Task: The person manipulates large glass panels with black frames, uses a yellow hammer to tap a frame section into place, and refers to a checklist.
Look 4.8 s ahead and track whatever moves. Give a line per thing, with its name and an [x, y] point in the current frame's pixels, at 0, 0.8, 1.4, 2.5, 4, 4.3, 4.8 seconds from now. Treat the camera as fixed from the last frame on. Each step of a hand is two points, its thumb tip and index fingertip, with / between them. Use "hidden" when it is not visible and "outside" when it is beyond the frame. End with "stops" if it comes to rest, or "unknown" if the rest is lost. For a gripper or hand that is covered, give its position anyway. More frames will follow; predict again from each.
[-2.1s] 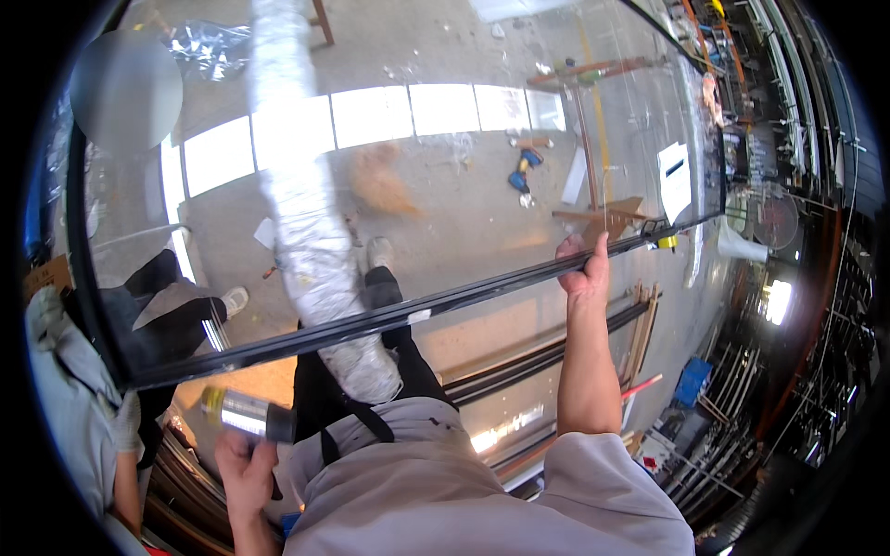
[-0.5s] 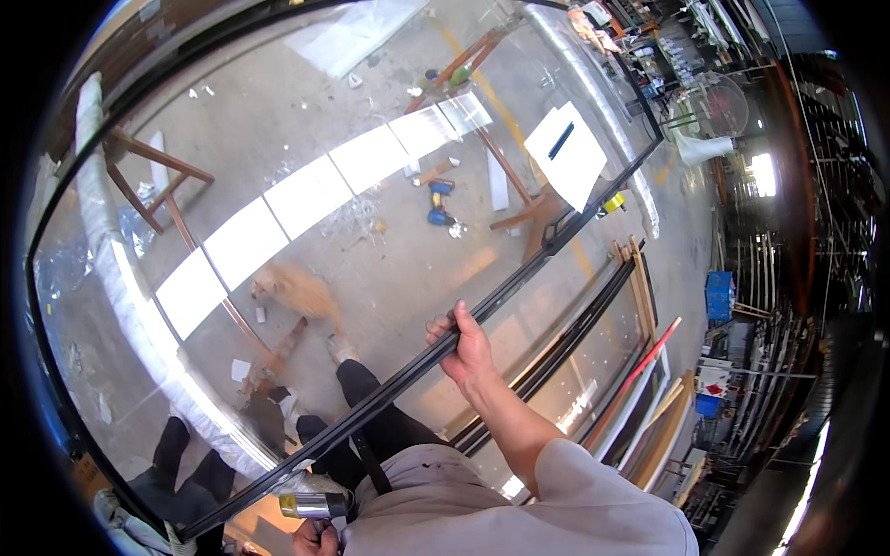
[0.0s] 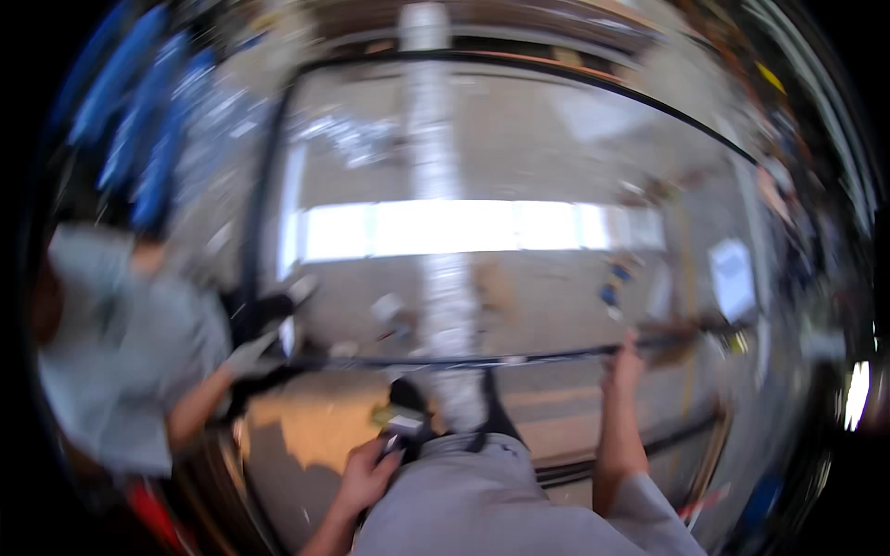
yellow-tipped mallet: [399, 428] [301, 392] [272, 365] [262, 353] [591, 478] [654, 454] [684, 385]
black-framed glass panel: [515, 208] [484, 236] [462, 222] [464, 225] [684, 325] [717, 301] [720, 288]
left hand: [396, 458]/[391, 457] [310, 408]/[313, 416] [277, 381]/[280, 386] [267, 377]/[272, 380] [584, 470]/[598, 456] [659, 363]/[659, 346] [701, 337]/[695, 325]
right hand: [626, 336]/[619, 342] [381, 353]/[365, 308] [393, 352]/[366, 309] [390, 358]/[363, 313] [567, 479]/[576, 467] [642, 458]/[645, 453] [678, 391]/[684, 383]

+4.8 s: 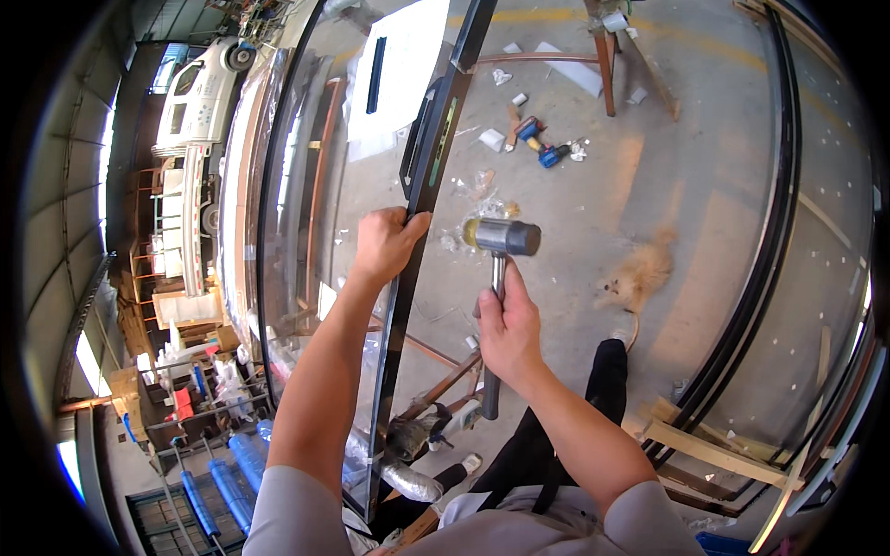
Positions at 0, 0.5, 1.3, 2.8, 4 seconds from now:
yellow-tipped mallet: [499, 264] [499, 117] [502, 109] [665, 467] hidden
black-framed glass panel: [341, 208] [350, 198] [348, 200] [344, 131] [385, 4]
left hand: [426, 218]/[403, 237] [419, 232]/[399, 252] [413, 242]/[397, 256] [419, 181]/[393, 211] [490, 52]/[475, 52]
right hand: [489, 296]/[501, 257] [489, 138]/[501, 117] [490, 132]/[498, 114] [652, 486]/[653, 483] [633, 438]/[629, 443]

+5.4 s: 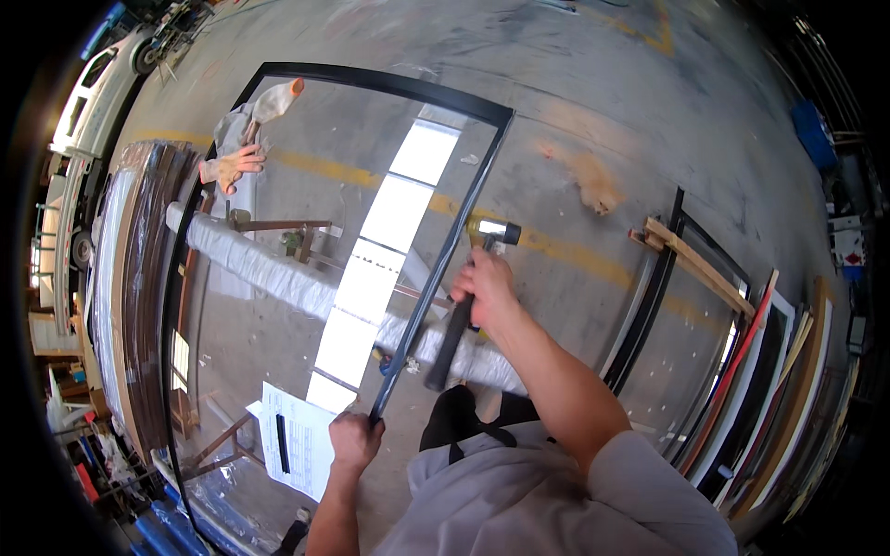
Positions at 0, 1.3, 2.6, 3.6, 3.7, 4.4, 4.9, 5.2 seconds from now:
yellow-tipped mallet: [487, 250] [475, 378] [383, 495] [369, 530] [346, 518] [257, 466] [255, 459] [255, 459]
black-framed glass panel: [292, 334] [266, 356] [266, 467] [271, 483] [267, 485] [274, 476] [276, 502] [324, 488]
left hand: [382, 426]/[367, 431] [378, 435]/[369, 436] [338, 525]/[347, 523] [337, 523]/[343, 519] [331, 528]/[333, 524] [334, 536]/[336, 532] outside/[332, 551] outside
right hand: [478, 252]/[480, 264] [471, 362]/[468, 379] [392, 506]/[401, 505] [372, 539]/[371, 532] [350, 528]/[346, 518] [255, 463]/[252, 460] [261, 471]/[263, 460] [372, 376]/[403, 374]

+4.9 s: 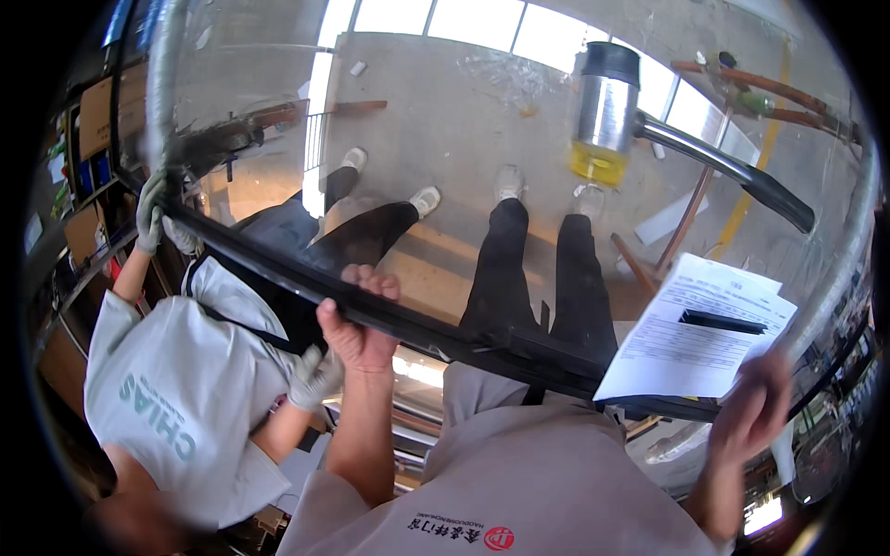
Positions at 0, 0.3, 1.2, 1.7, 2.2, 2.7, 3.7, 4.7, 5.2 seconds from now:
black-framed glass panel: [473, 153] [465, 179] [488, 208] [496, 208] [653, 216] [651, 218] [777, 137] [469, 31] [481, 47]
left hand: [329, 301]/[345, 284] [317, 303]/[329, 293] [348, 337]/[354, 329] [354, 331]/[359, 327] [301, 299]/[302, 282] [224, 283]/[244, 251] [305, 227]/[318, 223] [385, 232]/[384, 226] [405, 288]/[412, 282]
right hand: [751, 384]/[754, 364] [738, 413]/[714, 394] [738, 410]/[719, 396] [738, 407]/[719, 392] [748, 418]/[733, 397] [741, 412]/[724, 408] [775, 397]/[766, 371] [841, 226]/[825, 206] [841, 212]/[830, 200]

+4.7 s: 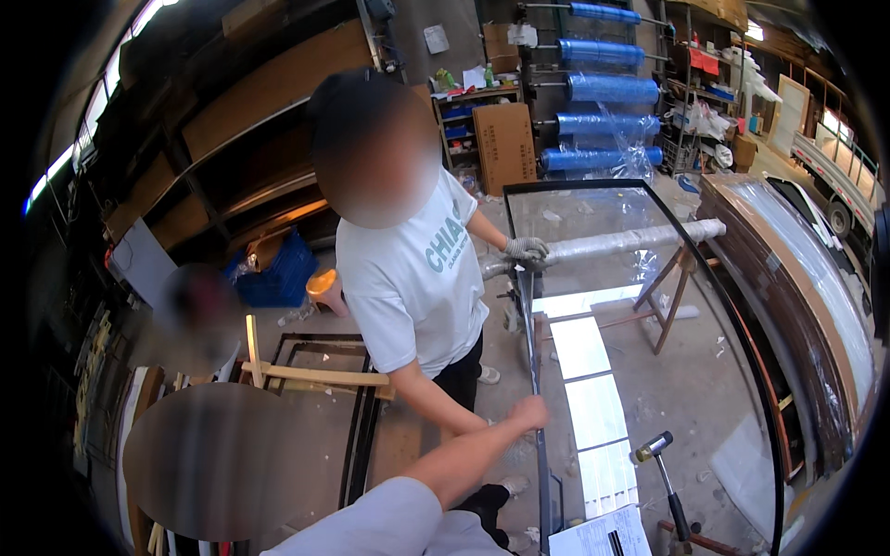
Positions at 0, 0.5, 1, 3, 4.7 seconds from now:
yellow-tipped mallet: [663, 473] [663, 473] [663, 473] [662, 463] [534, 467]
left hand: [545, 412]/[536, 411] [551, 428]/[536, 433] [547, 434]/[531, 443] [557, 456]/[543, 462] [551, 399]/[555, 407]
right hand: outside outside outside [661, 478]/[669, 474] [525, 490]/[526, 495]

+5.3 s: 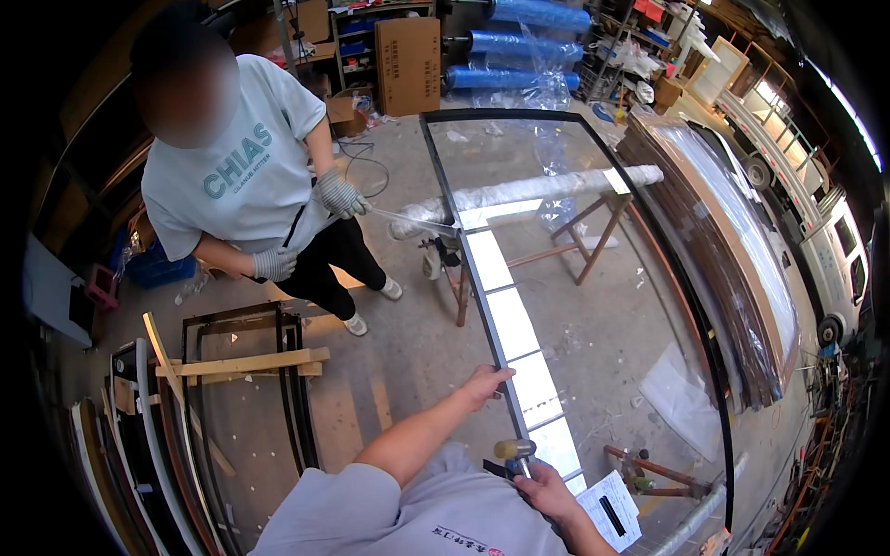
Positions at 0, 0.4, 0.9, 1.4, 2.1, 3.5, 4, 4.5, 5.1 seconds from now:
yellow-tipped mallet: [521, 460] [514, 451] [496, 441] [496, 425] [467, 392] [427, 333] [434, 328] [423, 284] [443, 264]
black-framed glass panel: [612, 354] [612, 351] [607, 344] [612, 328] [603, 330] [578, 306] [578, 292] [576, 304] [576, 304]
left hand: [513, 371]/[515, 377] [514, 372]/[516, 377] [504, 333]/[507, 340] [507, 312]/[507, 319] [485, 305]/[486, 307] [470, 271]/[467, 274] [456, 252]/[459, 259] [395, 249]/[397, 255] [401, 217]/[401, 222]
right hand: [515, 479]/[516, 481] [508, 471]/[513, 477] [493, 458]/[493, 455] [493, 449]/[491, 446] [464, 410]/[469, 416] [424, 343]/[427, 350] [436, 338]/[439, 345] [420, 296]/[423, 306] [438, 273]/[438, 282]

